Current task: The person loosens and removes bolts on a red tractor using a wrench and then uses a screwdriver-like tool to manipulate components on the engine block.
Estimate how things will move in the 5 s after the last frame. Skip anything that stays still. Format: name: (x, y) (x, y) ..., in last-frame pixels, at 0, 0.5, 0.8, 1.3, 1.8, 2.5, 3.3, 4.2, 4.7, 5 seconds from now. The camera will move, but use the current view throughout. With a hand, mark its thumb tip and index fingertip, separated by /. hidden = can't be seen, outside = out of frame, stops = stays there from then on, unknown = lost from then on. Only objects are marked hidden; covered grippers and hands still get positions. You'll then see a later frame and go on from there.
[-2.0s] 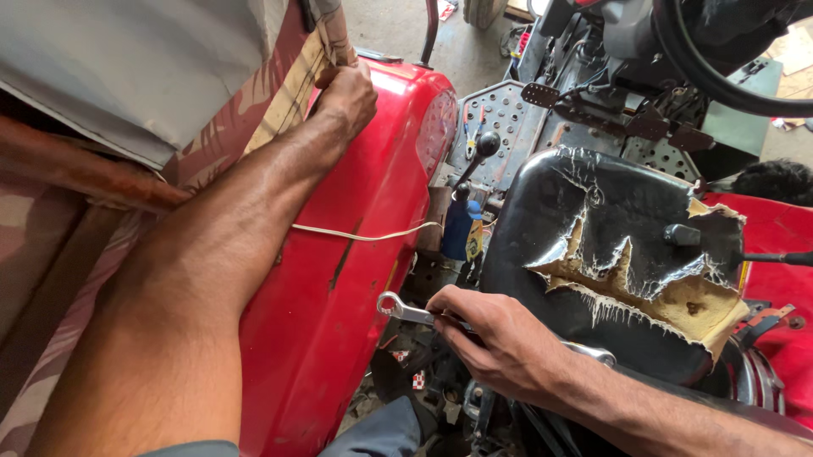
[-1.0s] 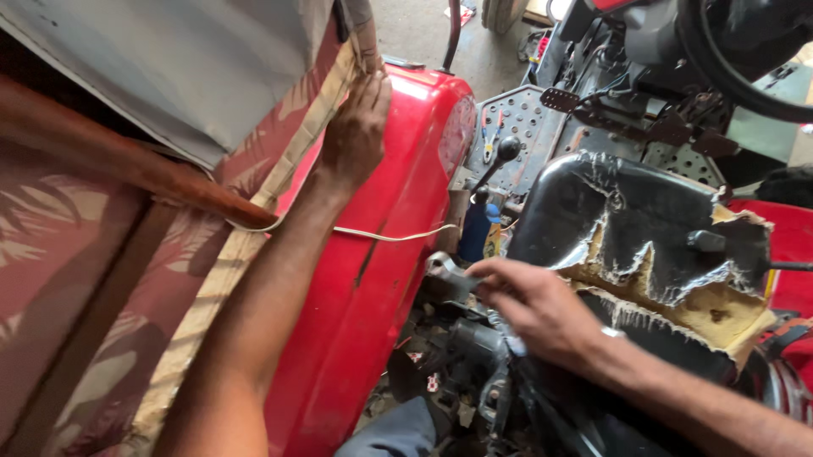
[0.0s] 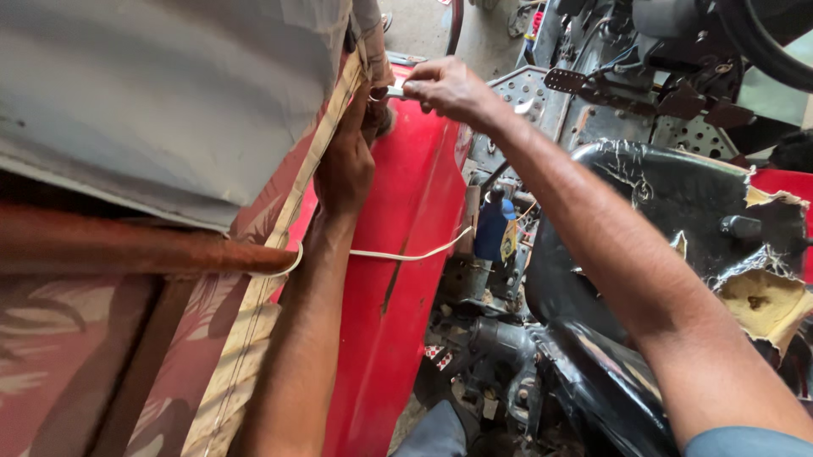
silver double-ended ring wrench: (451, 99) (457, 74) (427, 174) (444, 124) (459, 71) (464, 82) (433, 150) (442, 139) (430, 176) (461, 90)
right hand: (411, 83)/(410, 97) (398, 90)/(388, 85) (387, 125)/(384, 138) (387, 113)/(388, 114) (392, 89)/(404, 92) (395, 90)/(404, 100) (392, 117)/(402, 129) (395, 115)/(404, 128) (391, 129)/(397, 153) (392, 94)/(423, 107)

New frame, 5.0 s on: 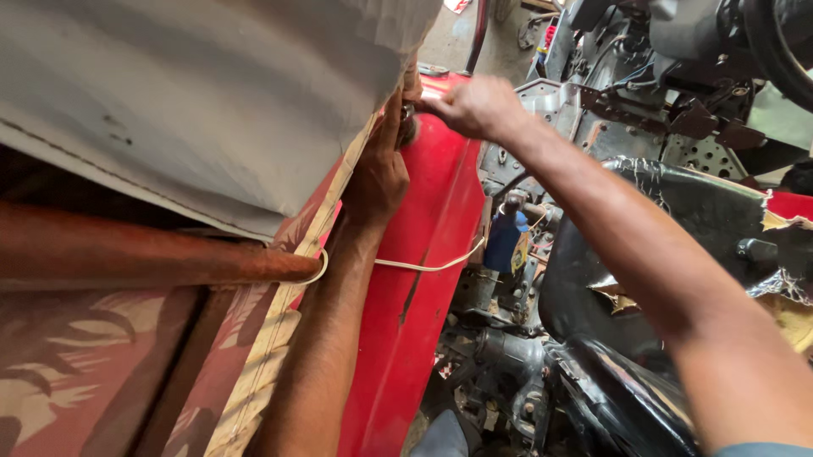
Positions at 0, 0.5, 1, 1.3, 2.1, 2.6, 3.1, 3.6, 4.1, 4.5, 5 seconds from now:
silver double-ended ring wrench: (489, 104) (457, 181) (474, 144) (467, 149) (489, 113) (453, 177) (489, 87) (485, 102) (462, 173) (489, 97) (451, 169)
right hand: (420, 105)/(449, 119) (424, 137)/(429, 152) (421, 131)/(436, 140) (421, 120)/(438, 141) (421, 107)/(450, 123) (423, 142)/(430, 157) (419, 106)/(439, 115) (426, 105)/(455, 115) (431, 141)/(439, 157) (423, 112)/(444, 119) (426, 144)/(438, 136)

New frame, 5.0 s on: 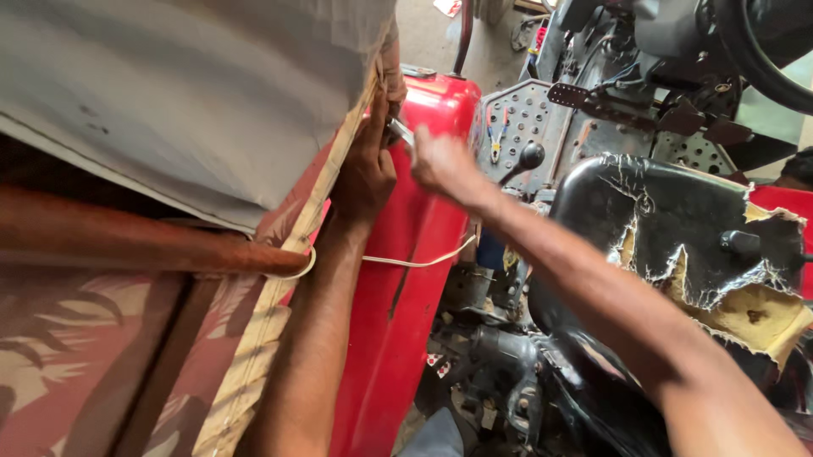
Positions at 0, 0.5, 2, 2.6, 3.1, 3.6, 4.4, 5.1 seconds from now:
silver double-ended ring wrench: (438, 168) (462, 79) (459, 144) (462, 76) (443, 163) (461, 85) (450, 154) (472, 119)
left hand: (378, 148)/(379, 90) (374, 150)/(377, 90) (377, 150)/(379, 87) (375, 151)/(375, 89) (375, 148)/(381, 91) (373, 127)/(372, 102) (364, 126)/(365, 115) (365, 130)/(366, 115)
right hand: (413, 144)/(425, 135) (407, 96)/(420, 104) (418, 133)/(439, 141) (405, 97)/(427, 100) (413, 141)/(425, 152) (401, 99)/(405, 105) (407, 133)/(426, 147) (425, 125)/(433, 123)

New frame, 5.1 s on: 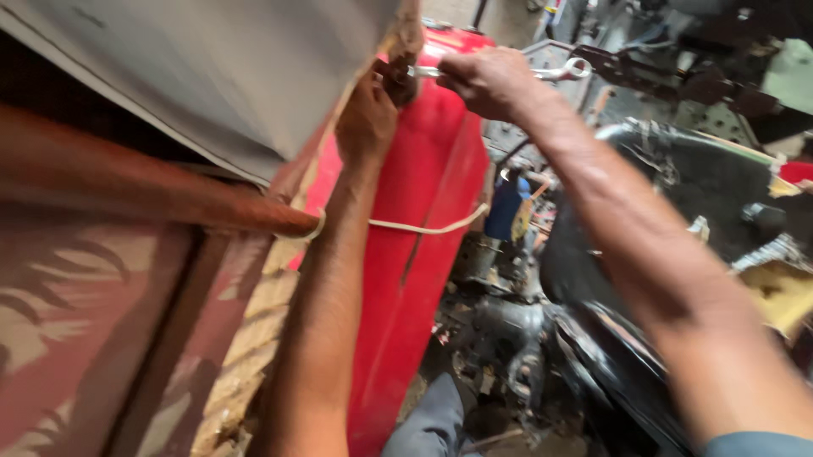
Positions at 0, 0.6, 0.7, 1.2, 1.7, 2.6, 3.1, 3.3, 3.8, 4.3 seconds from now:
silver double-ended ring wrench: (495, 72) (479, 56) (476, 31) (470, 110) (482, 74) (479, 91) (489, 78) (468, 114) (493, 33) (473, 103)
left hand: (379, 83)/(379, 66) (387, 87)/(379, 76) (395, 96)/(372, 62) (399, 96)/(367, 61) (412, 102)/(369, 56) (405, 98)/(370, 60) (409, 99)/(372, 65) (410, 92)/(373, 66) (403, 104)/(371, 63) (402, 99)/(372, 72)
right hand: (444, 79)/(452, 76) (437, 57)/(453, 70) (428, 44)/(446, 51) (438, 98)/(452, 96) (419, 73)/(414, 64) (425, 76)/(423, 66) (424, 77)/(426, 72) (420, 85)/(432, 85) (429, 62)/(417, 55) (425, 79)/(441, 85)

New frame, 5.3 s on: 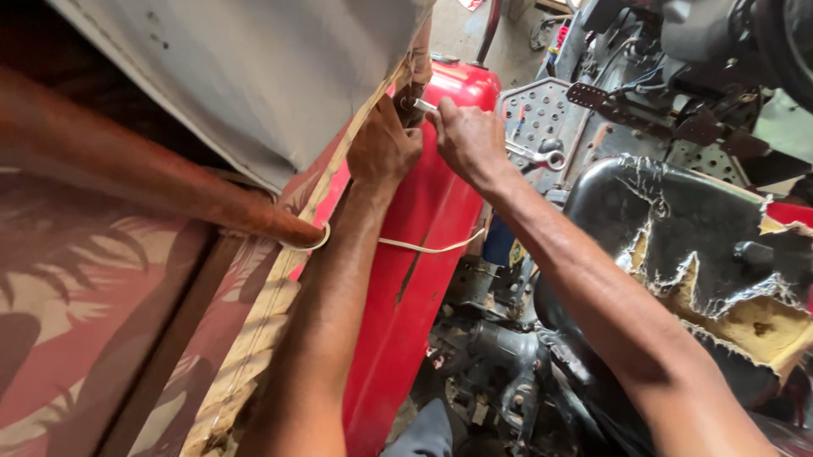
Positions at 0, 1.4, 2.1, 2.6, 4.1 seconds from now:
silver double-ended ring wrench: (483, 135) (491, 75) (489, 116) (488, 57) (493, 118)
right hand: (429, 113)/(447, 120) (435, 94)/(434, 85) (432, 110)/(454, 115) (435, 92)/(436, 82) (441, 110)/(458, 86)

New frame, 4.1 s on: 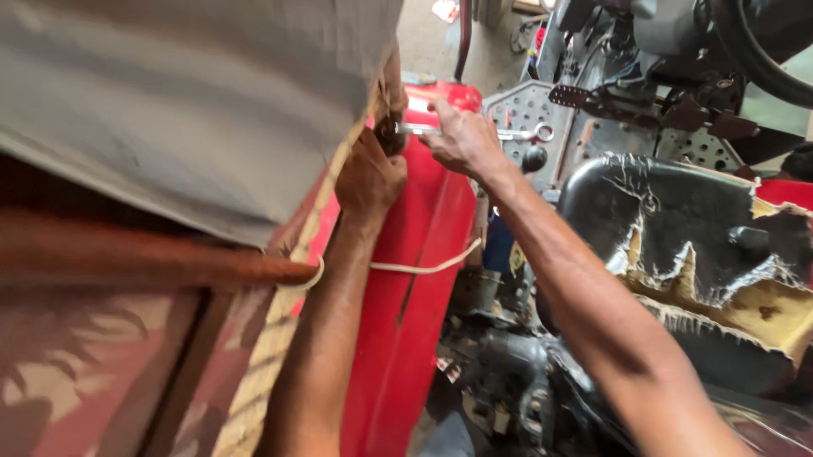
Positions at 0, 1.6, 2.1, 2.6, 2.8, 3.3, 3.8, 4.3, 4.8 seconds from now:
silver double-ended ring wrench: (470, 132) (714, 335) (705, 372) (730, 283) outside outside outside outside outside
right hand: (418, 130)/(434, 104) (666, 347)/(673, 335) (662, 378)/(665, 364) (678, 308)/(679, 290) outside outside outside outside outside

